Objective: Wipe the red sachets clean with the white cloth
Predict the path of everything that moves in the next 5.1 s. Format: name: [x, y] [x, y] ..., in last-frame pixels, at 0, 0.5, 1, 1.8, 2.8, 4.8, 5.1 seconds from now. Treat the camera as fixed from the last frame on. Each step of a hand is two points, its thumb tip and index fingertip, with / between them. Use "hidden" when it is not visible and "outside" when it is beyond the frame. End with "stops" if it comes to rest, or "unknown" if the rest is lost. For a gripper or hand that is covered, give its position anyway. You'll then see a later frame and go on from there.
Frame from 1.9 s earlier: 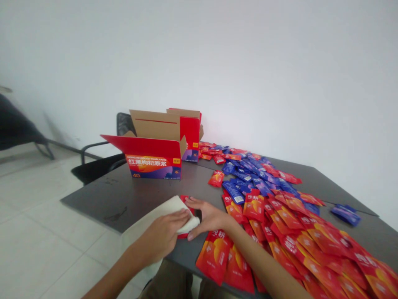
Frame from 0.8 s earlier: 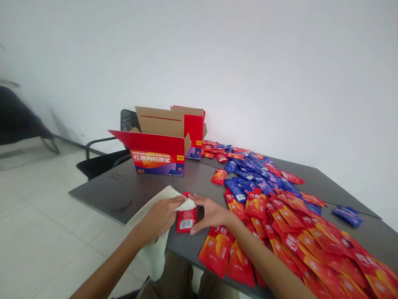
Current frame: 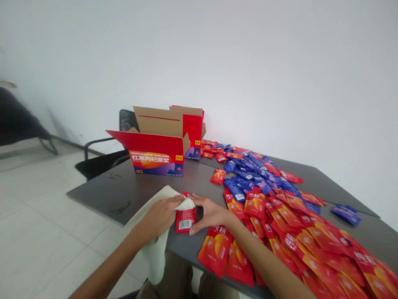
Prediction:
red sachet: [185, 214] [185, 216] [189, 209] [185, 213] [195, 192] hidden hidden
left hand: [173, 216]/[187, 203] [175, 220]/[190, 207] [176, 228]/[195, 214] [163, 206]/[174, 195] [160, 207]/[169, 197] stops
right hand: [193, 239]/[182, 202] [193, 241]/[182, 202] [193, 241]/[183, 200] [191, 235]/[185, 197] [199, 207]/[196, 199] unknown

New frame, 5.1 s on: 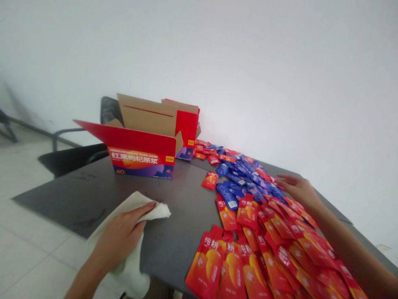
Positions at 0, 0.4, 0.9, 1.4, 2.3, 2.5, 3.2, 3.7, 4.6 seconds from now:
white cloth: [127, 239] [124, 231] [124, 223] [126, 214] [124, 239] [124, 242] [138, 245] [137, 236] [136, 235]
red sachet: hidden hidden hidden [211, 157] [193, 183] [186, 193] [176, 208] [179, 216] [180, 217]
left hand: [144, 218]/[156, 203] [144, 220]/[156, 204] [143, 222]/[157, 205] [140, 223]/[157, 203] [143, 219]/[158, 204] [143, 218]/[158, 204] [168, 190]/[180, 184] [170, 218]/[187, 210] [168, 220]/[185, 208]
right hand: [277, 181]/[275, 177] [233, 179]/[225, 169] [216, 168]/[210, 162] [208, 160]/[212, 159] [198, 175]/[189, 183] [191, 185]/[180, 192] [178, 219]/[179, 193] [177, 228]/[169, 201] [178, 232]/[173, 193]

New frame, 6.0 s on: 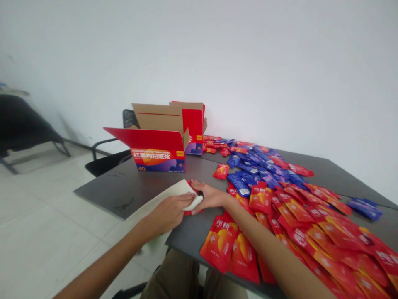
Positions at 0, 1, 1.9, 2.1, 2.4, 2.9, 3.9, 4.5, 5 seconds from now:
left hand: [181, 207]/[198, 197] [183, 201]/[196, 192] [184, 200]/[197, 192] [184, 204]/[197, 195] [182, 197]/[192, 189] [183, 200]/[193, 191] [182, 209]/[197, 198] [184, 200]/[195, 192] [183, 197]/[193, 190]

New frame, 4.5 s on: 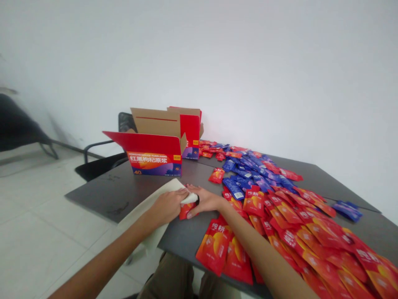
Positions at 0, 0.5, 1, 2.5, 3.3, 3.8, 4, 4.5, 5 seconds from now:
white cloth: [153, 214] [151, 219] [149, 223] [147, 223] [145, 225] [147, 221] [150, 217] [148, 220] [146, 222]
left hand: [179, 204]/[190, 196] [179, 201]/[188, 194] [179, 203]/[188, 194] [180, 212]/[194, 202] [179, 208]/[190, 198] [180, 212]/[193, 202] [178, 203]/[189, 194] stops

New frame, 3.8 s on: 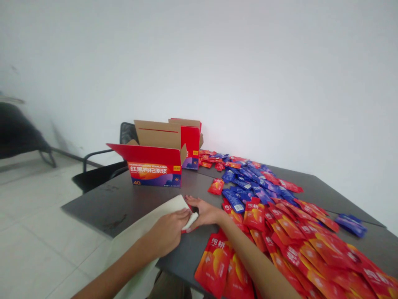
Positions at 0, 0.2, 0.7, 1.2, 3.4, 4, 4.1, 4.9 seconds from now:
left hand: [179, 225]/[192, 213] [177, 214]/[188, 205] [176, 213]/[188, 205] [177, 213]/[186, 204] [177, 213]/[188, 204] [179, 219]/[191, 209] [179, 220]/[193, 211] [179, 223]/[192, 212]

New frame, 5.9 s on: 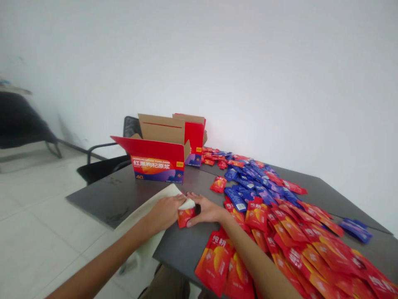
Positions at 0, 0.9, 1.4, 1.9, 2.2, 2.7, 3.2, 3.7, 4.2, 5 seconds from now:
white cloth: [148, 221] [148, 224] [146, 226] [144, 229] [147, 222] [144, 226] [143, 229] [141, 230] [145, 226] [142, 230]
left hand: [178, 210]/[188, 203] [177, 210]/[188, 202] [178, 208]/[187, 201] [177, 207]/[186, 199] [177, 210]/[189, 201] [176, 207]/[185, 199] [177, 211]/[188, 202] [178, 217]/[192, 207] stops

